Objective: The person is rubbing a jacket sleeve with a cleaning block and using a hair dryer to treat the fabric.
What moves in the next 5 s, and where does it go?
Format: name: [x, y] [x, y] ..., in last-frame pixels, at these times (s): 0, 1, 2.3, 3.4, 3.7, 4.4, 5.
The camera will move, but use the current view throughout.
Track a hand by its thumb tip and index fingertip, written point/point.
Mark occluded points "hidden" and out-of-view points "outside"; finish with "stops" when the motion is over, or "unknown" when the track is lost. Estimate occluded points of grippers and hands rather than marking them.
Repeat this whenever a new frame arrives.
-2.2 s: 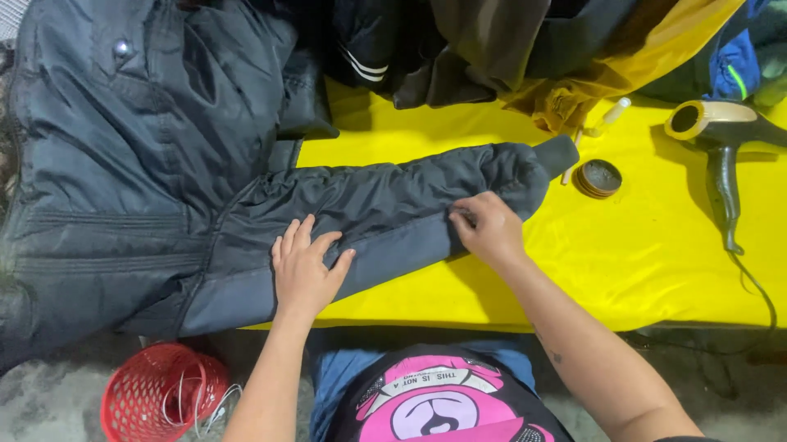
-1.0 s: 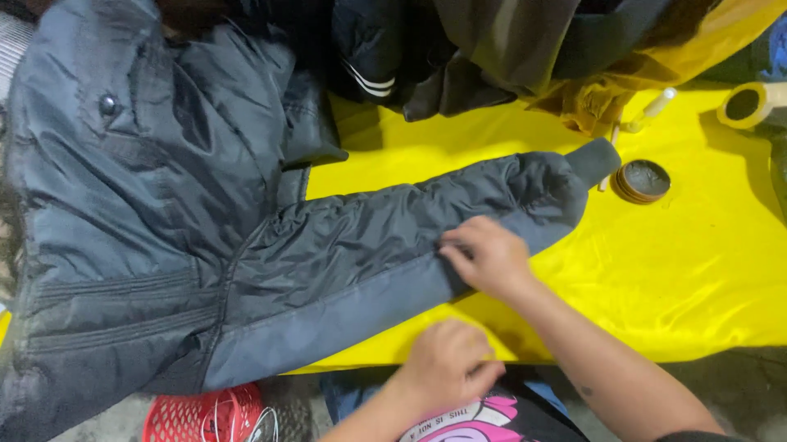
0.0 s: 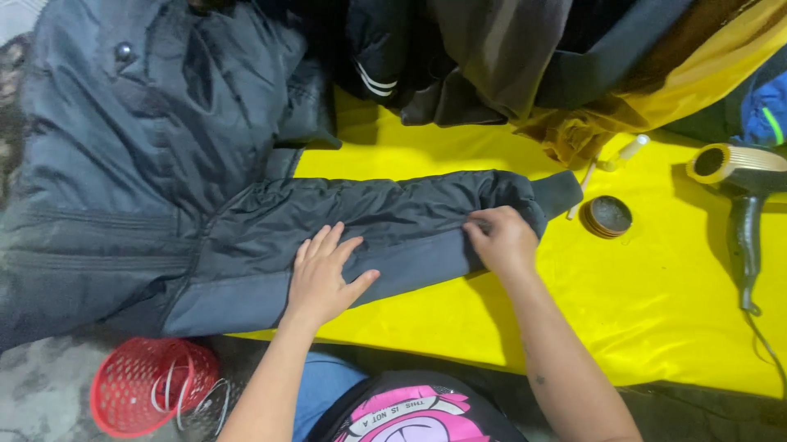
small gray-brown cleaning block: [481, 226] [460, 239] [461, 247] [538, 216] [533, 216] [522, 215] [498, 220]
left hand: [375, 273]/[360, 242] [378, 271]/[361, 242] [369, 300]/[373, 265] [412, 287]/[408, 248] stops
right hand: [471, 224]/[473, 216] [446, 237]/[447, 228] [448, 242]/[445, 237] [532, 210]/[530, 203] [476, 224]/[477, 228] [514, 209]/[515, 205] [490, 218]/[492, 215]

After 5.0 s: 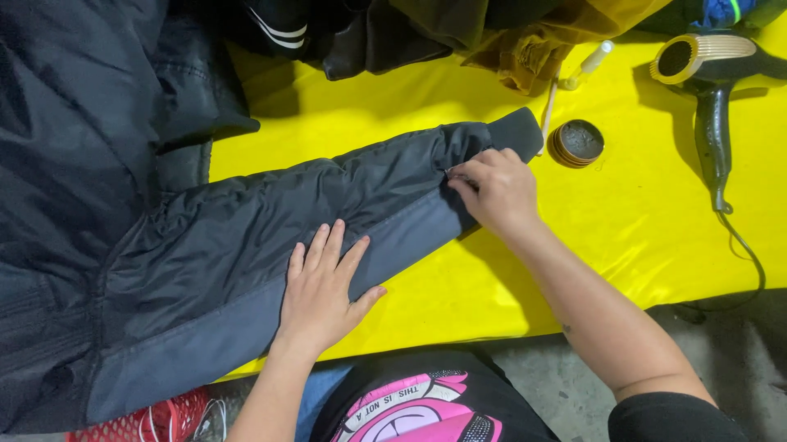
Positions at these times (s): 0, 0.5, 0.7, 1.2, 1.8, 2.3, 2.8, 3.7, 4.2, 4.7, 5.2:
small gray-brown cleaning block: [464, 179] [456, 184] [422, 209] [455, 191] [456, 196] [439, 202] [400, 235] [498, 165] [480, 171] [480, 169] [474, 176]
right hand: [455, 179]/[456, 175] [447, 186]/[450, 181] [406, 206]/[406, 202] [442, 190]/[444, 186] [445, 194]/[441, 191] [426, 200]/[425, 194] [385, 235]/[383, 227] [485, 158]/[486, 153] [471, 169]/[469, 165] [467, 167]/[470, 160] [461, 174]/[462, 172]

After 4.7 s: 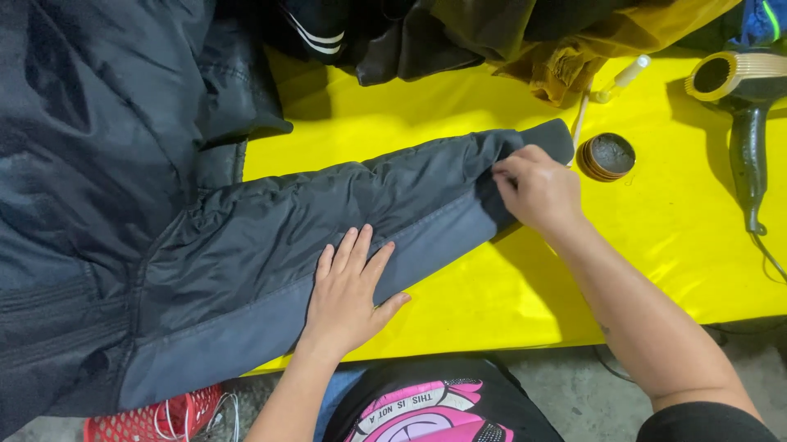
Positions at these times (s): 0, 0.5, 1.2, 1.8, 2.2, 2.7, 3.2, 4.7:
small gray-brown cleaning block: [509, 179] [503, 186] [515, 185] [517, 181] [479, 210] [431, 242] [419, 242] [451, 223]
right hand: [496, 178]/[499, 170] [490, 184]/[491, 182] [502, 180]/[499, 175] [503, 180]/[503, 172] [467, 210]/[466, 202] [414, 243]/[415, 237] [401, 239]/[401, 236] [437, 223]/[433, 218]

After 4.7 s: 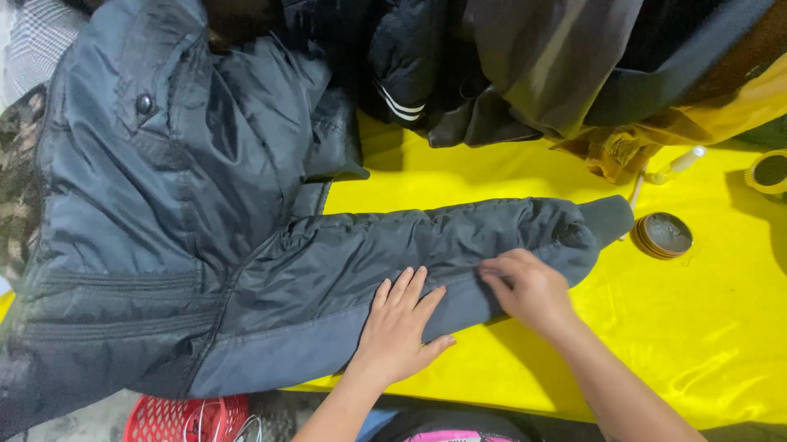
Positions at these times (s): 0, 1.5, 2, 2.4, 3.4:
small gray-brown cleaning block: [499, 277] [482, 270] [523, 259] [510, 266] [479, 277]
right hand: [487, 275]/[482, 270] [469, 268]/[463, 261] [514, 257]/[508, 252] [498, 261]/[494, 258] [466, 275]/[462, 269]

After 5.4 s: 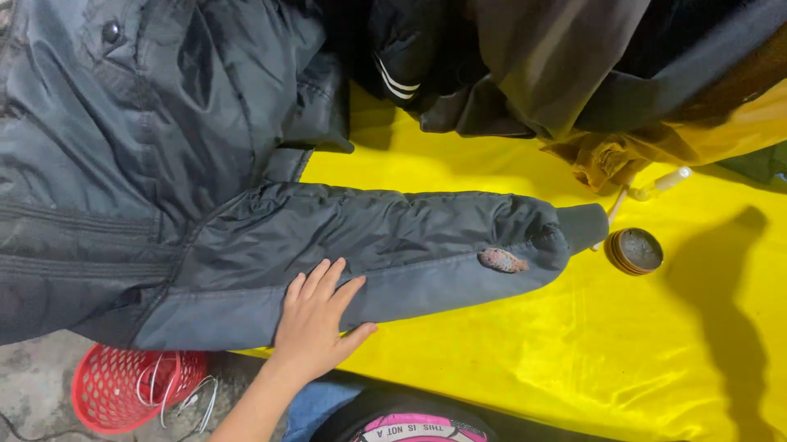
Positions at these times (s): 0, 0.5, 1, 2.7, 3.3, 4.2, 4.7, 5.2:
black and gold hair dryer: hidden [634, 246] [471, 267] hidden [570, 267] [569, 290] [568, 304] [682, 315]
left hand: [375, 324]/[364, 279] [403, 309]/[390, 256] [318, 313]/[288, 265] [372, 349]/[359, 306] [348, 361]/[341, 314] [384, 387]/[375, 311] [404, 374]/[397, 304] [404, 421]/[410, 337]

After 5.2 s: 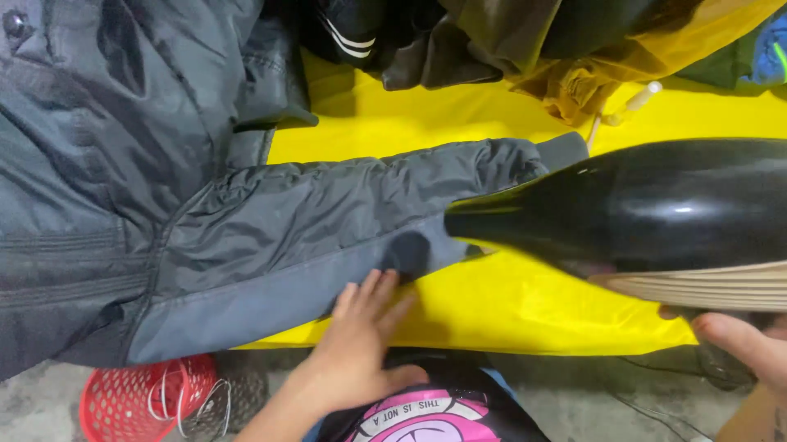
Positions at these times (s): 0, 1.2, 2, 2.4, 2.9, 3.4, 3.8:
small gray-brown cleaning block: [476, 250] hidden hidden [356, 323] stops
black and gold hair dryer: [676, 221] [604, 197] [503, 211] [521, 197] [443, 249] [446, 248] [522, 198]
left hand: [424, 375]/[415, 295] [357, 287]/[366, 280] [359, 314]/[359, 314] [367, 315]/[359, 319] [371, 315]/[355, 323] [365, 315]/[353, 325] [369, 315]/[359, 318]
right hand: [694, 313]/[678, 293] [621, 293]/[587, 232] [536, 302]/[522, 273] [542, 293]/[534, 245] [490, 331]/[470, 292] [493, 341]/[474, 310] [556, 295]/[536, 249]

